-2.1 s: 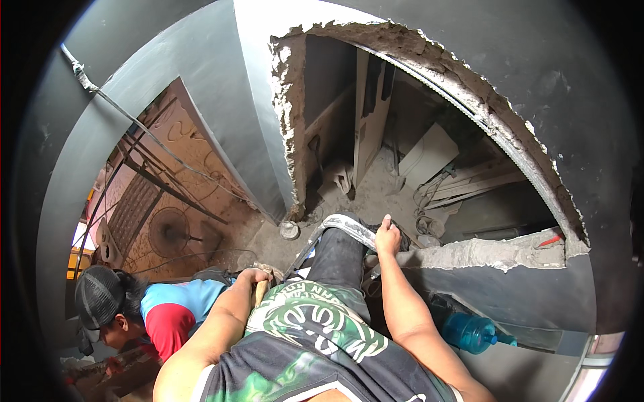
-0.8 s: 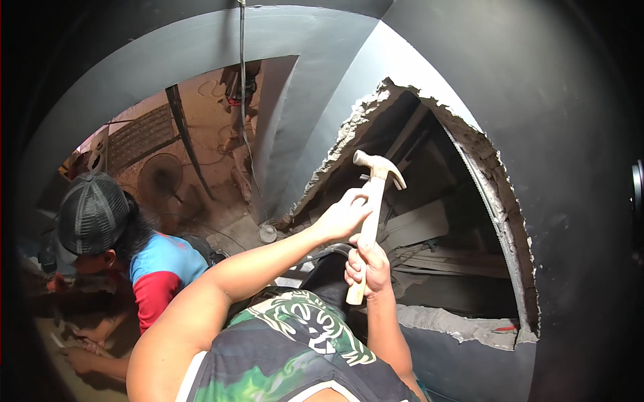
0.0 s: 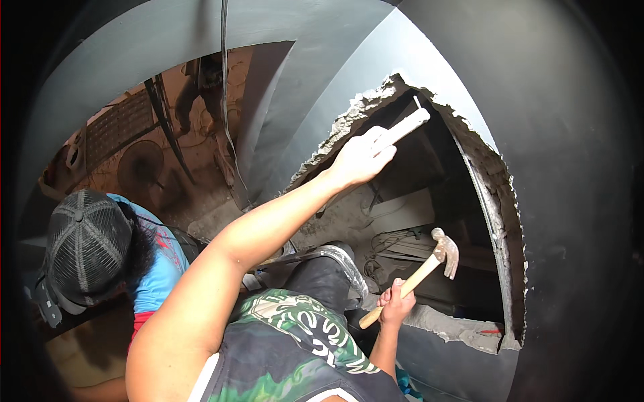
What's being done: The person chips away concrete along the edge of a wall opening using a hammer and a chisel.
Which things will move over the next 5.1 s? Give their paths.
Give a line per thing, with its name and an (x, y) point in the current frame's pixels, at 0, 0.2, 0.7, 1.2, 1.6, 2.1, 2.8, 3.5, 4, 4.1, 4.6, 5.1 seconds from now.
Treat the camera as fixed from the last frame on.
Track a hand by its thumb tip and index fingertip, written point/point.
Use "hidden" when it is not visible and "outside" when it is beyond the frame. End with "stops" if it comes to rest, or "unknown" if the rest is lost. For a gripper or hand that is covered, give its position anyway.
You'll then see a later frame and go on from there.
claw hammer with wooden handle: (424, 271) (417, 262) (411, 183) (380, 120) (414, 137) (384, 127) (396, 196) (395, 164) (390, 111) (351, 101) (376, 125) (381, 156)
chisel with pale stick handle: (399, 131) (400, 113) (392, 108) (389, 103) (386, 99) (382, 93) (399, 144) (399, 94) (384, 85) (364, 85) (386, 102) (381, 121)
left hand: (395, 148)/(390, 137) (396, 129)/(388, 125) (390, 126)/(378, 126) (363, 100)/(359, 103) (390, 128)/(389, 120) (375, 109)/(369, 97) (388, 155)/(382, 149) (392, 109)/(380, 108) (378, 107)/(374, 103) (363, 105)/(353, 102) (388, 121)/(378, 122) (384, 128)/(379, 112)
right hand: (398, 278)/(396, 282) (392, 270)/(391, 274) (395, 207)/(395, 212) (382, 152)/(390, 162) (412, 158)/(417, 172) (387, 153)/(398, 165) (394, 218)/(400, 213) (393, 188)/(395, 186) (389, 138)/(399, 155) (356, 140)/(380, 149) (384, 155)/(401, 160) (381, 180)/(395, 184)

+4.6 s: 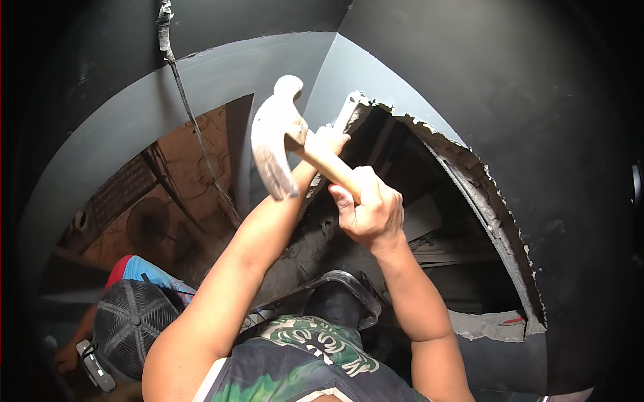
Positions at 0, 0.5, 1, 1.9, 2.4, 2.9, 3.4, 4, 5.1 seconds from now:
claw hammer with wooden handle: (319, 154) (339, 178) (344, 177) (305, 194) (299, 190) (339, 173) (361, 138) (347, 157) (398, 259)
chisel with pale stick handle: (343, 118) (339, 140) (346, 118) (332, 116) (319, 110) (344, 116) (331, 119) (317, 124) (369, 145)
left hand: (349, 136)/(341, 139) (343, 146)/(336, 132) (352, 134)/(340, 131) (334, 128)/(329, 124) (321, 133)/(314, 123) (345, 136)/(337, 136) (339, 118)/(331, 121) (320, 132)/(310, 128) (364, 159)/(354, 159)
right hand: (333, 181)/(354, 179) (343, 201)/(361, 201) (349, 207)/(361, 210) (327, 211)/(346, 192) (323, 200)/(344, 184) (354, 190)/(370, 183) (364, 167)/(376, 173) (351, 178)/(361, 184) (370, 262)/(371, 267)

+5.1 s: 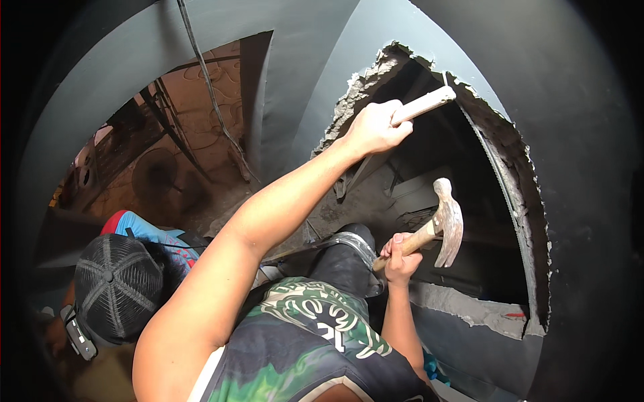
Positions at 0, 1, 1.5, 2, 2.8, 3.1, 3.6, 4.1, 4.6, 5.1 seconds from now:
claw hammer with wooden handle: (425, 234) (438, 114) (419, 109) (391, 118) (403, 104) (419, 121) (410, 127) (419, 111) (400, 118) (394, 116)
chisel with pale stick handle: (415, 109) (406, 84) (402, 75) (380, 78) (392, 71) (402, 75) (389, 71) (388, 62) (385, 72) (361, 57)
left hand: (408, 122)/(397, 120) (403, 102)/(398, 96) (390, 93)/(379, 91) (378, 92)/(372, 83) (385, 89)/(377, 98) (392, 103)/(395, 94) (387, 106)/(379, 87) (370, 77)/(363, 73) (375, 72)/(376, 76) (355, 80)/(347, 58)
right hand: (396, 232)/(395, 238) (434, 146)/(448, 161) (423, 146)/(436, 159) (396, 155)/(417, 159) (407, 142)/(424, 152) (422, 155)/(439, 159) (412, 158)/(431, 160) (410, 146)/(426, 152) (402, 149)/(415, 157) (394, 147)/(409, 156)

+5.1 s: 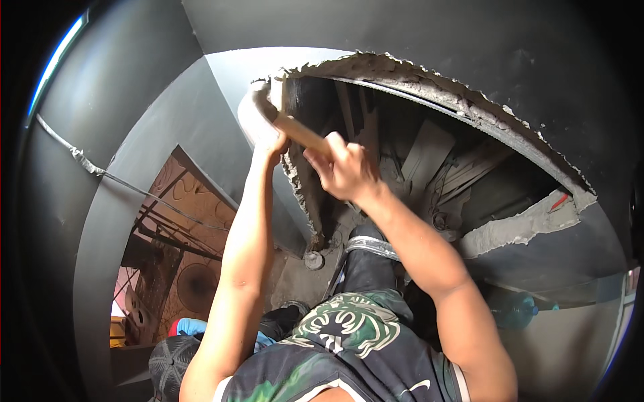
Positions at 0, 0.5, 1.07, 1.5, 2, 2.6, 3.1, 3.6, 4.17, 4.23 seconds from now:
claw hammer with wooden handle: (293, 129) (310, 138) (347, 177) (374, 133) (340, 78) (310, 112) (258, 143) (258, 145) (305, 94) (297, 100)
chisel with pale stick handle: (277, 96) (302, 109) (307, 94) (314, 88) (319, 83) (302, 102) (299, 90) (290, 92) (300, 78) (298, 81)
left hand: (284, 116)/(269, 104) (304, 126)/(302, 128) (312, 112)/(308, 116) (319, 106)/(320, 112) (325, 102)/(327, 109) (309, 106)/(308, 108) (311, 106)/(312, 115) (294, 102)/(295, 105) (299, 106)/(299, 116) (292, 109)/(292, 119)
right hand: (308, 150)/(331, 146) (326, 158)/(342, 162) (351, 191)/(359, 190) (376, 158)/(373, 165) (345, 96)/(361, 101) (317, 135)/(330, 125) (289, 151)/(305, 125) (290, 141)/(310, 122) (306, 127)/(329, 118) (303, 126)/(327, 121)

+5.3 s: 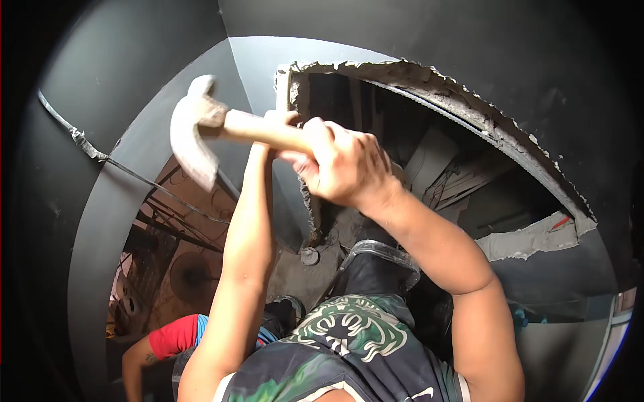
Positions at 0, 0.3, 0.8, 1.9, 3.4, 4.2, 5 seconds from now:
claw hammer with wooden handle: (252, 128) (304, 100) (292, 102) (250, 127) (336, 188) (391, 197) (314, 119)
chisel with pale stick handle: (283, 95) (284, 77) (288, 79) (284, 92) (299, 113) (309, 91) (304, 89)
left hand: (293, 119)/(292, 123) (290, 110)/(293, 120) (297, 111)/(297, 118) (296, 123)/(292, 130) (298, 129)/(292, 122) (318, 102)/(306, 118) (318, 113)/(317, 103)
right hand: (289, 152)/(314, 132) (315, 124)/(340, 118) (313, 122)/(340, 119) (286, 151)/(314, 139) (342, 208)/(357, 201) (392, 212)/(384, 230) (338, 140)/(364, 138)

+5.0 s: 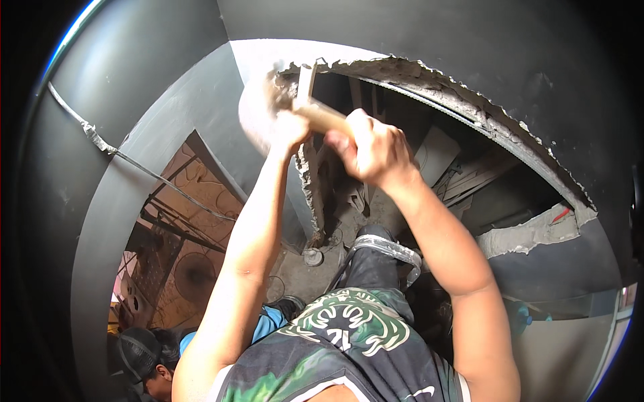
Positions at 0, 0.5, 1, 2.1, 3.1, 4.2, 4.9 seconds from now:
claw hammer with wooden handle: (311, 114) (355, 97) (331, 110) (292, 132) (408, 162) (428, 238) (415, 240)
chisel with pale stick handle: (304, 89) (306, 86) (309, 82) (305, 92) (313, 110) (338, 245) (326, 263)
left hand: (318, 112)/(317, 102) (312, 109)/(306, 103) (291, 107)/(286, 105) (312, 116)/(309, 112) (322, 130)/(318, 135) (341, 241)/(342, 252) (331, 261)/(331, 272)
right hand: (333, 132)/(357, 130) (339, 131)/(365, 131) (320, 152)/(347, 142) (318, 158)/(346, 148) (398, 182)/(403, 188) (417, 240)/(419, 238) (406, 244)/(414, 245)

